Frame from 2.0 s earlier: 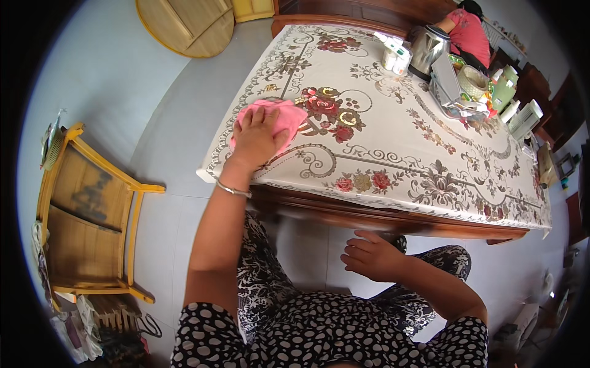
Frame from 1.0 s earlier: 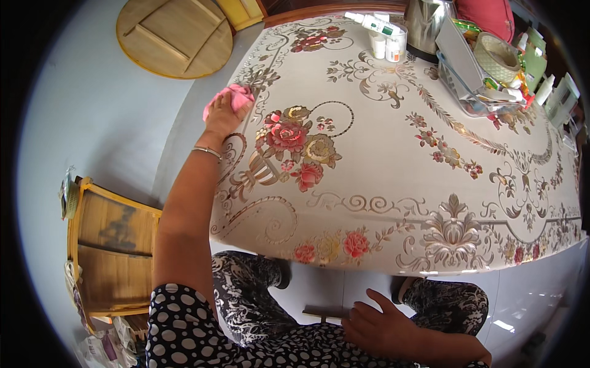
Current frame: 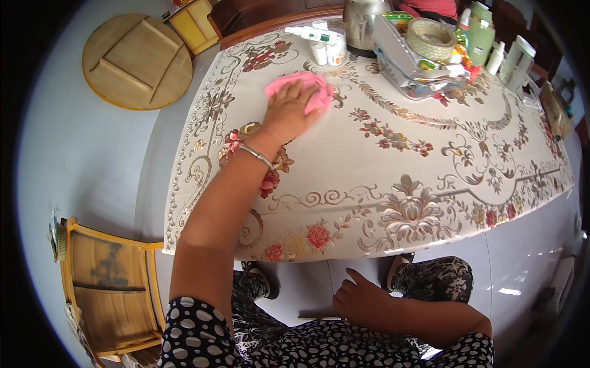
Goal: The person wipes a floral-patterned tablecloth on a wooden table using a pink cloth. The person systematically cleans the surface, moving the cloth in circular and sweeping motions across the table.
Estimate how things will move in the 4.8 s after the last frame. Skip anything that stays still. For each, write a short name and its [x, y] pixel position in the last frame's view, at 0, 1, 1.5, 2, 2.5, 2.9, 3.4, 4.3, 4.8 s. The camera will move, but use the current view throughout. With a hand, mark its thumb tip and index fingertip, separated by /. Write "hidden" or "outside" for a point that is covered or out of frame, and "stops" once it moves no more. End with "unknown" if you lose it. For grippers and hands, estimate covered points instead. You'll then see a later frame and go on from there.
pink cloth: [301, 92] [395, 116] [362, 80] [274, 90] [191, 141] [180, 203] [193, 158] [283, 115] [177, 189]
left hand: [320, 111]/[313, 86] [406, 140]/[407, 116] [382, 98]/[375, 76] [294, 98]/[286, 79] [209, 148]/[196, 134] [197, 220]/[184, 198] [213, 164]/[198, 146] [302, 133]/[294, 107] [198, 199]/[183, 182]
right hand: [351, 307]/[347, 301] [333, 289]/[333, 288] [328, 296]/[330, 296] [331, 295]/[331, 288] [333, 289]/[333, 279] [333, 286]/[334, 276] [330, 300]/[331, 298] [334, 283]/[336, 275] [345, 288]/[345, 276]

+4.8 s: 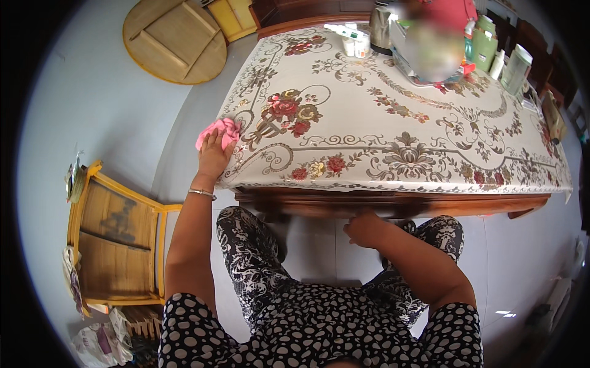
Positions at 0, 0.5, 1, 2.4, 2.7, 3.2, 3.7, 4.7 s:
pink cloth: [218, 134] [379, 119] [363, 104] [435, 153] [397, 154] [247, 156] [255, 151] [307, 123]
left hand: [235, 145]/[224, 130] [390, 149]/[395, 123] [375, 127]/[375, 104] [441, 183]/[451, 158] [402, 183]/[410, 158] [254, 174]/[247, 155] [268, 168]/[258, 147] [318, 144]/[321, 124]
right hand: [351, 242]/[352, 232] [341, 242]/[343, 238] [342, 238]/[341, 228] [330, 224]/[324, 219] [349, 234]/[348, 226] [358, 244]/[359, 233] [353, 248]/[353, 237] [354, 241]/[355, 229]

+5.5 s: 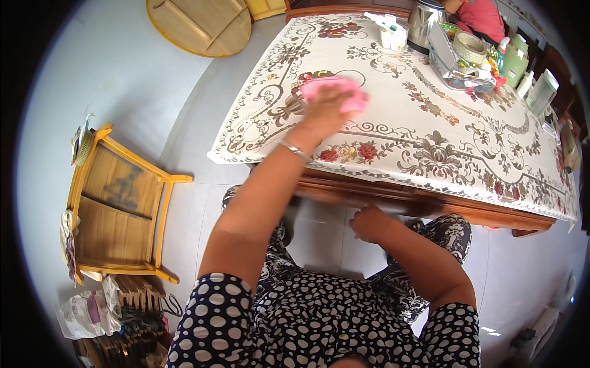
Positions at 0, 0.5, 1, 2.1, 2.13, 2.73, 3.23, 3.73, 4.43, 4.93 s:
pink cloth: [335, 95] [442, 113] [280, 93] [274, 82] [273, 81] [266, 121] [306, 75] [428, 91] [275, 63] [242, 109]
left hand: [356, 112]/[357, 92] [449, 140]/[456, 129] [289, 108]/[285, 89] [290, 91]/[279, 81] [290, 92]/[280, 81] [274, 137]/[267, 116] [324, 89]/[318, 72] [430, 112]/[436, 95] [289, 70]/[279, 59] [252, 124]/[245, 106]
right hand: [359, 238]/[360, 227] [341, 217]/[339, 203] [361, 234]/[362, 222] [354, 241]/[354, 231] [355, 239]/[355, 229] [356, 248]/[356, 240] [351, 247]/[349, 244] [351, 230]/[350, 228] [351, 235]/[352, 225] [354, 230]/[355, 218]

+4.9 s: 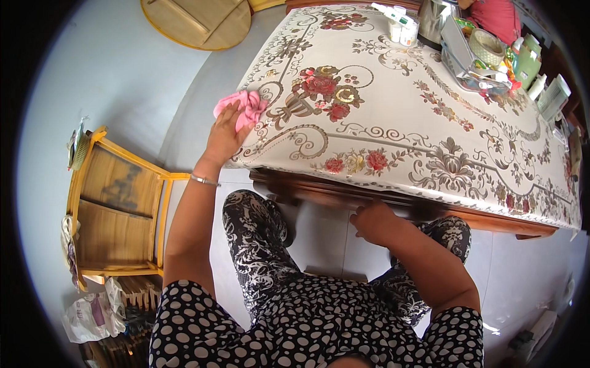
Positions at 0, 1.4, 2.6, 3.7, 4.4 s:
pink cloth: [241, 109] [300, 53] [336, 89] [363, 114] [394, 110]
left hand: [252, 125]/[243, 105] [317, 66]/[306, 51] [342, 113]/[341, 84] [360, 145]/[374, 118] [392, 139]/[403, 111]
right hand: [360, 236]/[360, 223] [346, 244]/[345, 237] [357, 252]/[355, 251] [360, 242]/[359, 241] [359, 249]/[360, 248]

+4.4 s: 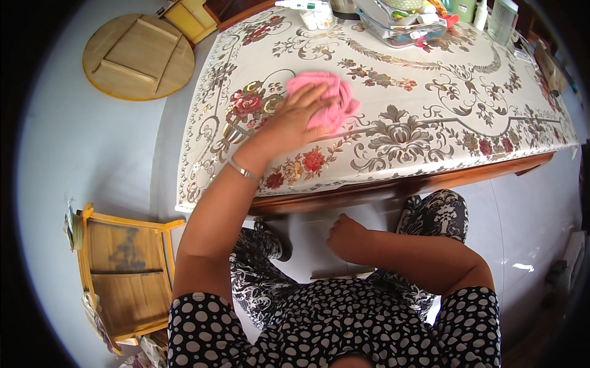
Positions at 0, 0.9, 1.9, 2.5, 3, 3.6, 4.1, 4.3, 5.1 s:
pink cloth: [323, 101] [329, 56] [366, 80] [333, 31] [367, 62] [371, 97] [340, 31] [338, 28] [368, 131]
left hand: [330, 130]/[334, 98] [343, 76]/[338, 55] [373, 105]/[376, 78] [353, 39]/[338, 23] [377, 88]/[375, 62] [374, 129]/[380, 97] [359, 44]/[348, 24] [360, 40]/[345, 23] [367, 167]/[377, 133]
right hand: [344, 247]/[344, 246] [341, 238]/[341, 237] [344, 243]/[344, 240] [359, 258]/[358, 250] [360, 245]/[357, 243] [363, 249]/[360, 245] [358, 260]/[356, 253] [358, 261]/[357, 254] [357, 239]/[356, 236]

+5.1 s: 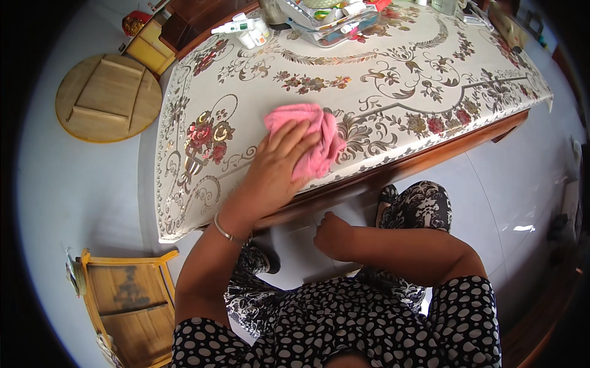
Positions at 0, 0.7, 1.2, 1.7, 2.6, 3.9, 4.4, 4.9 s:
pink cloth: [305, 139] [279, 62] [324, 62] [414, 57] [293, 162] [368, 109] [432, 99] [266, 145]
left hand: [312, 173]/[315, 138] [298, 74]/[284, 55] [347, 79]/[331, 56] [429, 81]/[425, 56] [306, 194]/[305, 159] [382, 143]/[382, 108] [440, 131]/[443, 99] [279, 170]/[269, 138]
right hand: [329, 242]/[327, 239] [329, 257]/[327, 255] [322, 260]/[321, 254] [317, 250]/[316, 244] [326, 231]/[320, 221] [319, 244]/[315, 238] [285, 223]/[276, 214] [326, 233]/[322, 219]

